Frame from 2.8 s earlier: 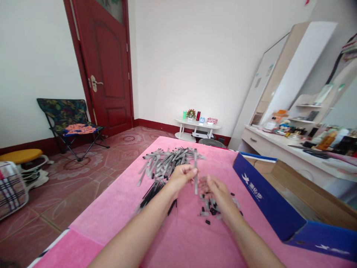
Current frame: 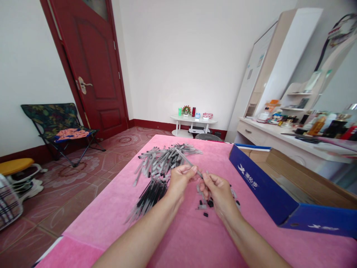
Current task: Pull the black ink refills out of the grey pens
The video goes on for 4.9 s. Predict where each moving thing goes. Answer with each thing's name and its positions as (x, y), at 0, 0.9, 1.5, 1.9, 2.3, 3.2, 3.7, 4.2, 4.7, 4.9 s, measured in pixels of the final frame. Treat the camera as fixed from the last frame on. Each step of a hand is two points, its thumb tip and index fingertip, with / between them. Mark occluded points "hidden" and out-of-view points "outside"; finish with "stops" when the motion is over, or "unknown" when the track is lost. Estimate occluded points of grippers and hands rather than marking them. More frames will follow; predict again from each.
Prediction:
grey pen: (190, 164) (189, 165) (189, 165) (189, 165) (189, 165) (181, 159) (158, 144) (190, 161) (257, 152) (280, 180)
black ink refill: hidden hidden hidden hidden hidden (191, 177) (174, 202) hidden hidden hidden
left hand: (198, 168)/(199, 171) (196, 168)/(196, 172) (196, 168)/(195, 174) (196, 168)/(195, 174) (195, 168)/(194, 174) (186, 158)/(186, 164) (165, 147)/(165, 149) (195, 166)/(194, 168) (201, 168)/(201, 168) (201, 168)/(201, 169)
right hand: (204, 174)/(202, 186) (204, 173)/(201, 184) (203, 174)/(200, 183) (202, 175)/(200, 184) (201, 176)/(201, 185) (200, 187)/(200, 198) (176, 207)/(181, 223) (201, 174)/(200, 183) (262, 163)/(267, 166) (277, 172)/(284, 177)

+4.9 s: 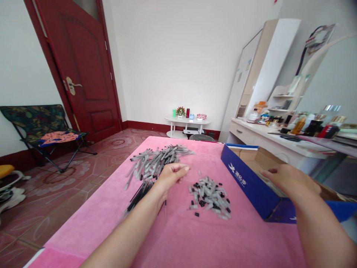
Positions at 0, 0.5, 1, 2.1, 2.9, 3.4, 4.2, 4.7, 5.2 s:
grey pen barrel: hidden hidden hidden (168, 148) (204, 163) hidden hidden hidden hidden
grey pen: hidden hidden hidden hidden (130, 180) (130, 179) (196, 168) (203, 152) (190, 161)
left hand: (191, 168)/(191, 170) (159, 162)/(158, 161) (135, 169)/(130, 169) (165, 158)/(167, 157) (200, 180)/(196, 178) (136, 170)/(133, 171) (189, 176)/(192, 175) (197, 159)/(202, 151) (192, 158)/(192, 159)
right hand: (262, 170)/(268, 173) (209, 187)/(209, 189) (203, 184)/(203, 184) (196, 179)/(192, 176) (208, 167)/(205, 170) unknown

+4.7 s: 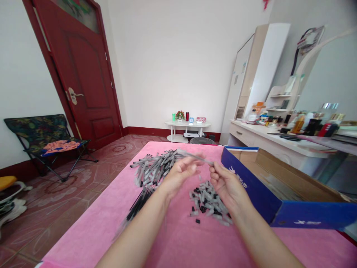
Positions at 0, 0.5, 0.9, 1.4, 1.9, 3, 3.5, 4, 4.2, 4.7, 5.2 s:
grey pen: (198, 158) (187, 167) (187, 168) (186, 167) (185, 168) (178, 163) (169, 159) (147, 147) (148, 145) (186, 177) (193, 175)
black ink refill: hidden hidden hidden hidden hidden hidden hidden (175, 194) (164, 211) hidden hidden
black pen tip: hidden hidden hidden hidden hidden (198, 180) (204, 184) hidden hidden hidden hidden
left hand: (194, 164)/(200, 156) (190, 163)/(191, 164) (191, 164)/(191, 165) (189, 164)/(190, 165) (190, 164)/(190, 166) (186, 163)/(185, 166) (176, 158)/(177, 160) (160, 148)/(160, 152) (159, 147)/(159, 150) (180, 179)/(181, 182) (193, 174)/(197, 174)
right hand: (214, 163)/(213, 165) (199, 173)/(199, 185) (199, 175)/(198, 183) (198, 175)/(198, 184) (196, 177)/(199, 183) (195, 180)/(198, 184) (201, 177)/(198, 179) (178, 203)/(185, 212) (164, 213)/(171, 224) (202, 171)/(202, 180) (201, 175)/(198, 180)

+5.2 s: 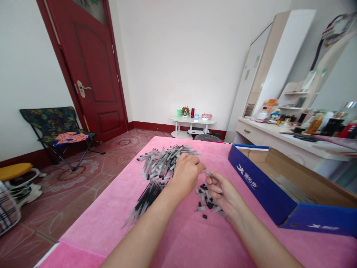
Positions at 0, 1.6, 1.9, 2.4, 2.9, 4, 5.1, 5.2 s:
grey pen: (204, 170) (196, 168) (259, 152) hidden hidden hidden hidden hidden
left hand: (202, 169)/(206, 170) (194, 157)/(193, 157) (191, 153)/(188, 152) (186, 152)/(183, 150) unknown
right hand: (210, 171)/(207, 176) (205, 177)/(203, 177) (261, 160)/(265, 160) unknown

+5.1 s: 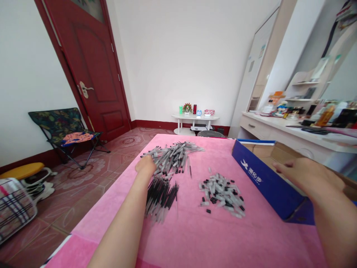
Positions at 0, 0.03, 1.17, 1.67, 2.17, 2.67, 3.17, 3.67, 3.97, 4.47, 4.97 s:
grey pen: hidden hidden hidden (202, 158) (206, 156) (184, 144) (184, 145) (215, 163) (205, 151) (204, 157) (202, 157)
translucent pen cap: hidden hidden hidden (204, 175) (214, 174) (212, 172) (211, 176) hidden hidden hidden hidden
left hand: (154, 163)/(152, 160) (154, 164)/(152, 161) (159, 164)/(155, 165) (206, 160)/(204, 165) (210, 156)/(215, 155) (191, 148)/(191, 149) (188, 146)/(190, 146) (208, 166)/(210, 166) (204, 153)/(206, 147) (202, 151)/(205, 153) (201, 152)/(203, 154)

